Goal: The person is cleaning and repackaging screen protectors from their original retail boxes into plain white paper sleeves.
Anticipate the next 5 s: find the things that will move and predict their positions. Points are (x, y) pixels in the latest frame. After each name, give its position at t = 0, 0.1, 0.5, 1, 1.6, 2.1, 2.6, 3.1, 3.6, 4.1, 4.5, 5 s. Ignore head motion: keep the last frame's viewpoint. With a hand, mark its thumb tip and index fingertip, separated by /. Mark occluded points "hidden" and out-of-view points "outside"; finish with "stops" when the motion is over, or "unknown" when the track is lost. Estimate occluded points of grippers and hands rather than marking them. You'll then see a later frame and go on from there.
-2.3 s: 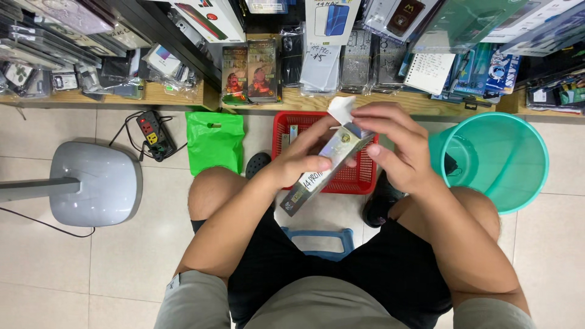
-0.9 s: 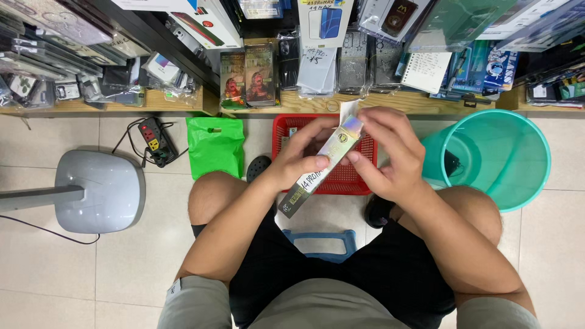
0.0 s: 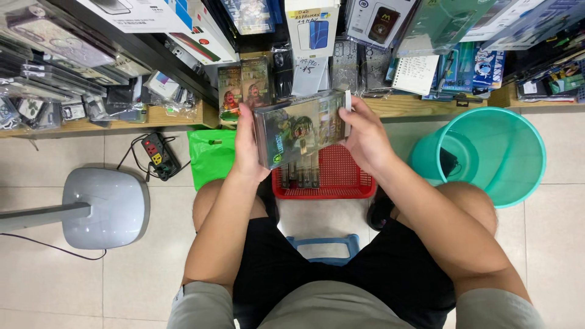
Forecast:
holographic screen protector box: (302, 129) (304, 131) (279, 126) (282, 135) (277, 106) (225, 104) (213, 96) (242, 95) (266, 93) (249, 84) (252, 84) (275, 90)
stack of white paper sleeves: (347, 111) (350, 110) (346, 130) (346, 132) (344, 134) (323, 127) (337, 100) (361, 96) (316, 159) (329, 137) (329, 147) (321, 160)
left hand: (242, 103)/(288, 100) (255, 112)/(283, 108) (209, 89)/(269, 100) (205, 100)/(272, 96) (315, 139)/(291, 90) (231, 126)/(231, 72) (194, 96)/(213, 71) (226, 98)/(240, 85) (252, 99)/(275, 86) (241, 100)/(261, 90) (244, 110)/(264, 99) (260, 101)/(301, 90)
right hand: (341, 110)/(334, 98) (346, 102)/(338, 96) (333, 124)/(333, 108) (336, 126)/(336, 108) (335, 126)/(332, 106) (339, 126)/(334, 108) (367, 107)/(365, 89) (392, 100)/(384, 82) (339, 158)/(335, 145) (353, 142)/(352, 130) (358, 150)/(356, 137) (349, 161)/(344, 148)

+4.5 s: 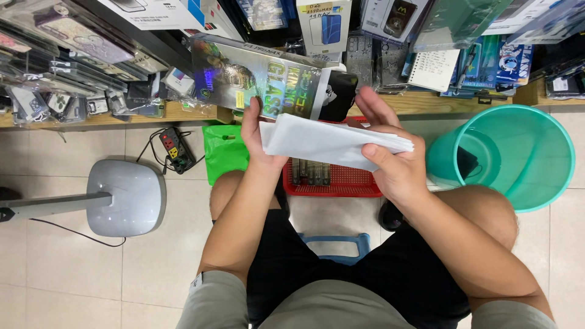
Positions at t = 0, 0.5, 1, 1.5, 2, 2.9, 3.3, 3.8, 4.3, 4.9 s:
holographic screen protector box: (260, 80) (278, 85) (288, 89) (259, 79) (252, 85) (341, 142) (369, 155) (355, 172) stops
stack of white paper sleeves: (334, 143) (325, 157) (321, 156) (319, 159) (413, 60) (434, 65) (431, 63) (392, 66) (342, 86) (316, 88)
left hand: (254, 106)/(273, 95) (266, 97)/(308, 86) (296, 107)/(296, 72) (249, 95)/(268, 80) (232, 84)/(251, 68) (342, 150)/(342, 150) (345, 157)/(349, 156) (327, 103)/(329, 92) (336, 114)/(324, 92) (303, 97)/(307, 82)
right hand: (363, 148)/(361, 134) (353, 159)/(349, 145) (352, 154)/(348, 141) (345, 158)/(343, 148) (470, 84)/(460, 54) (484, 53)/(482, 38) (479, 50)/(473, 39) (439, 62)/(430, 48) (375, 83)/(376, 82) (347, 89)/(393, 53)

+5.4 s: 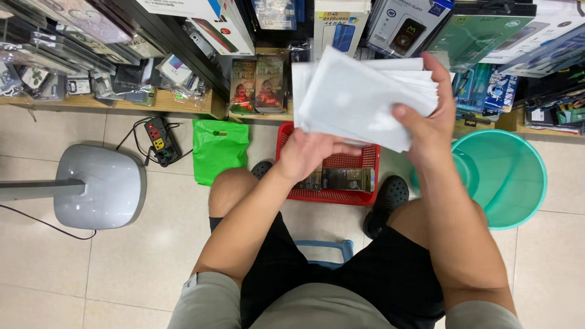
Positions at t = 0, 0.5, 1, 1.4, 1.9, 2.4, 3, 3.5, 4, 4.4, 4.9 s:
stack of white paper sleeves: (363, 99) (358, 157) (361, 128) (380, 120) (382, 129) (356, 121) (335, 113) (334, 109) (337, 109) (333, 107) (323, 102)
left hand: (303, 130)/(347, 103) (368, 176)/(381, 166) (370, 168)/(341, 110) (335, 129)/(344, 118) (365, 152)/(360, 117) (363, 169)/(373, 151) (347, 147)/(355, 126) (340, 140)/(348, 123) (333, 129)/(342, 121) (320, 112)/(335, 121) (335, 113)/(330, 104)
right hand: (394, 111)/(423, 59) (368, 131)/(383, 89) (348, 145)/(388, 78) (373, 127)/(427, 63) (350, 148)/(420, 88) (352, 139)/(420, 83) (363, 126)/(371, 117) (366, 120)/(371, 113) (369, 118)/(373, 112) (366, 118)/(373, 112) (385, 109)/(395, 107)

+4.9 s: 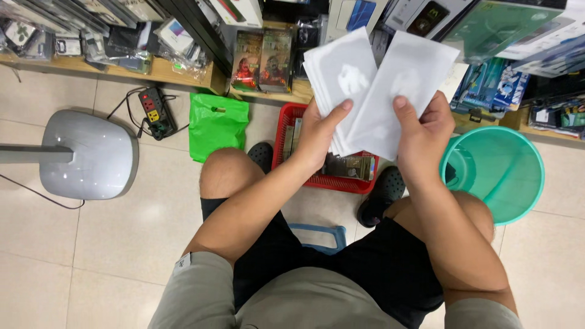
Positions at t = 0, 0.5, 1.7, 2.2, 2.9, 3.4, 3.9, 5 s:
stack of white paper sleeves: (341, 84) (331, 86) (299, 143) (301, 149) (314, 125) stops
single white paper sleeve: (400, 94) (371, 112) (408, 95) (408, 100) (360, 118) (343, 97) (351, 92) (380, 177)
black glass screen protector: hidden hidden hidden hidden hidden (347, 46) (354, 30) (410, 127)
left hand: (351, 97)/(345, 88) (341, 94)/(333, 85) (303, 146)/(295, 139) (299, 149)/(284, 136) (359, 97)/(381, 90) (321, 70)/(376, 78) (334, 77)/(379, 87) (352, 126)/(417, 191)
right hand: (401, 98)/(412, 96) (383, 104)/(382, 106) (426, 83)/(418, 84) (427, 89)/(417, 82) (376, 109)/(363, 117) (337, 145)/(339, 142) (347, 142)/(345, 132) (459, 151)/(395, 96)

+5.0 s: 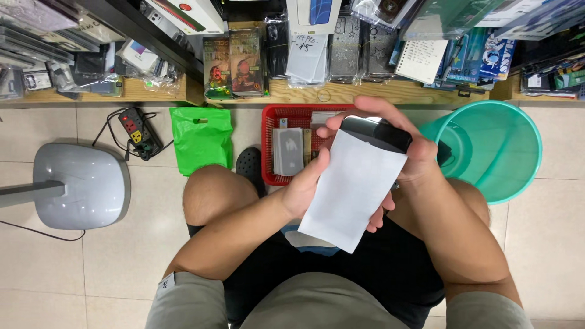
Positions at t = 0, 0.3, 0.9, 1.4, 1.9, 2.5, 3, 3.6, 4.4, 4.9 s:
single white paper sleeve: (352, 190) (358, 201) (341, 209) (328, 218) (301, 116) (298, 116) (274, 104) (251, 87) (284, 92) (270, 90)
black glass screen protector: (376, 134) (414, 110) (378, 126) (351, 152) (331, 158) (325, 152) (309, 139) (293, 127) (318, 136) (307, 132)
left hand: (317, 138)/(392, 200) (335, 161)/(394, 203) (327, 147)/(392, 167) (312, 134)/(381, 166) (295, 128)/(361, 142) (295, 128)/(356, 132) (274, 112)/(327, 121) (250, 99)/(320, 103) (282, 104)/(343, 106) (272, 101)/(329, 107)
right hand: (427, 159)/(356, 102) (490, 78)/(439, 35) (439, 73)/(391, 51) (394, 100)/(357, 88) (376, 153)/(363, 89) (354, 162)/(353, 102) (330, 185)/(319, 132) (315, 214)/(298, 178) (350, 150)/(350, 85) (313, 181)/(300, 128)

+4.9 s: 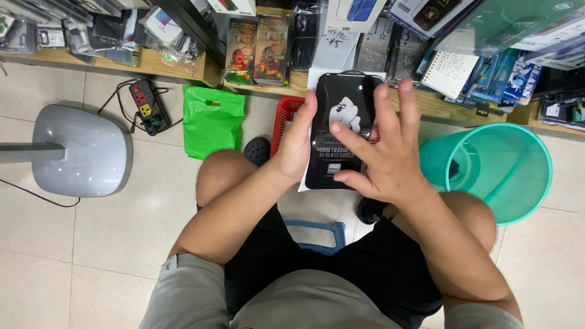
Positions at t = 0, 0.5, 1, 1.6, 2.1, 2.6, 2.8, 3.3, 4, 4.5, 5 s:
single white paper sleeve: (312, 82) (280, 64) (274, 59) (272, 59) (330, 111) (313, 98) (297, 82) (292, 73) (337, 112) (354, 129) (339, 149)
black glass screen protector: (343, 131) (319, 111) (315, 107) (314, 106) (358, 141) (345, 131) (332, 119) (330, 119) (352, 152) (362, 157) (351, 152)
left hand: (312, 93)/(369, 108) (277, 75)/(348, 83) (274, 71)/(339, 72) (273, 73)/(340, 70) (334, 119)/(381, 117) (318, 102)/(364, 106) (299, 91)/(361, 95) (291, 87)/(361, 91) (332, 120)/(369, 121) (355, 137)/(377, 109) (358, 121)/(366, 103)
right hand: (340, 181)/(335, 125) (312, 214)/(297, 175) (315, 215)/(297, 179) (351, 209)/(337, 157) (374, 161)/(403, 99) (324, 199)/(316, 151) (317, 209)/(302, 167) (329, 232)/(307, 195) (353, 189)/(342, 134) (353, 189)/(356, 133) (370, 168)/(361, 108)

